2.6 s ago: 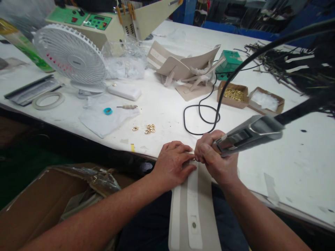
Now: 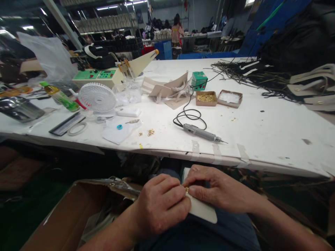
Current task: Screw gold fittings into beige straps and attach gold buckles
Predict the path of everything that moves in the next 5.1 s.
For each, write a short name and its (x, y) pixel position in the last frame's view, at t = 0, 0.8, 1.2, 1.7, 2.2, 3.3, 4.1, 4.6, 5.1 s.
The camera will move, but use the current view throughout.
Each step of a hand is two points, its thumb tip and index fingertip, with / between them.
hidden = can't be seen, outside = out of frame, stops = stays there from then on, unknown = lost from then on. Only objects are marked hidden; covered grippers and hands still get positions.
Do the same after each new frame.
beige panel with strap handle: (196, 202) (192, 204) (188, 186) (189, 162) (183, 166) (184, 175) (184, 182) (182, 184) (189, 160)
left hand: (187, 202)/(189, 206) (182, 207)/(184, 209) (174, 185)/(178, 190) (185, 175)/(188, 171) (171, 176)/(183, 178) (179, 171)/(186, 166) (180, 166)/(188, 169) (168, 150)/(173, 151) (195, 192)/(195, 194)
right hand: (188, 191)/(186, 195) (187, 195)/(187, 202) (202, 192)/(193, 178) (200, 160)/(194, 159) (197, 163)/(190, 163) (184, 168)/(188, 172) (186, 168)/(184, 168) (191, 167)/(188, 161) (201, 150)/(196, 153)

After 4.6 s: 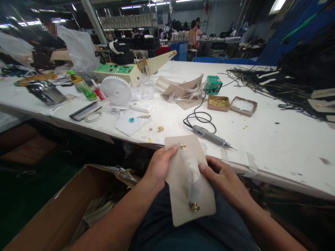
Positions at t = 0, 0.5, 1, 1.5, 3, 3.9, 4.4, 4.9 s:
gray electric screwdriver: (211, 137) (211, 137) (211, 137) (211, 137) (211, 137) (214, 110) (203, 112) (202, 111)
beige panel with strap handle: (189, 179) (199, 158) (194, 159) (191, 145) (192, 165) (193, 164) (191, 163) (191, 162)
left hand: (180, 146)/(183, 148) (203, 188)/(202, 191) (200, 179)/(202, 185) (201, 179)/(205, 181) (188, 143)/(189, 139) (191, 144)/(191, 140) stops
right hand: (200, 165)/(197, 160) (213, 150)/(206, 153) (212, 179)/(213, 176) (210, 179)/(211, 175) (190, 137)/(190, 140) (213, 109)/(210, 112) (191, 118)/(194, 121) (188, 118)/(193, 122)

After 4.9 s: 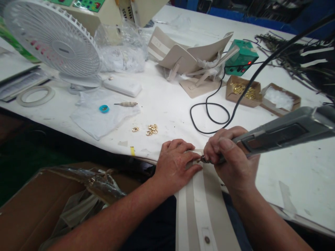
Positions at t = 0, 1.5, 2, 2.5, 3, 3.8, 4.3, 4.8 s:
gray electric screwdriver: (270, 137) (230, 149) (241, 164) stops
beige panel with strap handle: (202, 209) (201, 241) outside hidden outside outside hidden hidden
large cardboard box: (60, 209) (60, 209) (60, 209) (60, 209) (60, 209) (60, 209) (60, 209) outside
left hand: (202, 166)/(200, 158) (204, 201)/(220, 199) unknown
right hand: (218, 140)/(224, 148) (238, 164)/(236, 148) outside unknown

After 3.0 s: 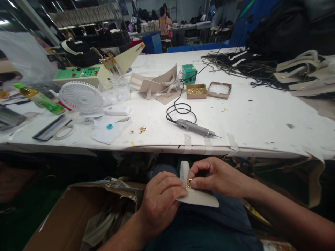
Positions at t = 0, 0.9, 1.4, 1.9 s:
beige panel with strap handle: (192, 193) (191, 176) hidden hidden
large cardboard box: (86, 220) (86, 220) (86, 220) outside
right hand: (190, 188)/(191, 187) (204, 184)/(195, 179) unknown

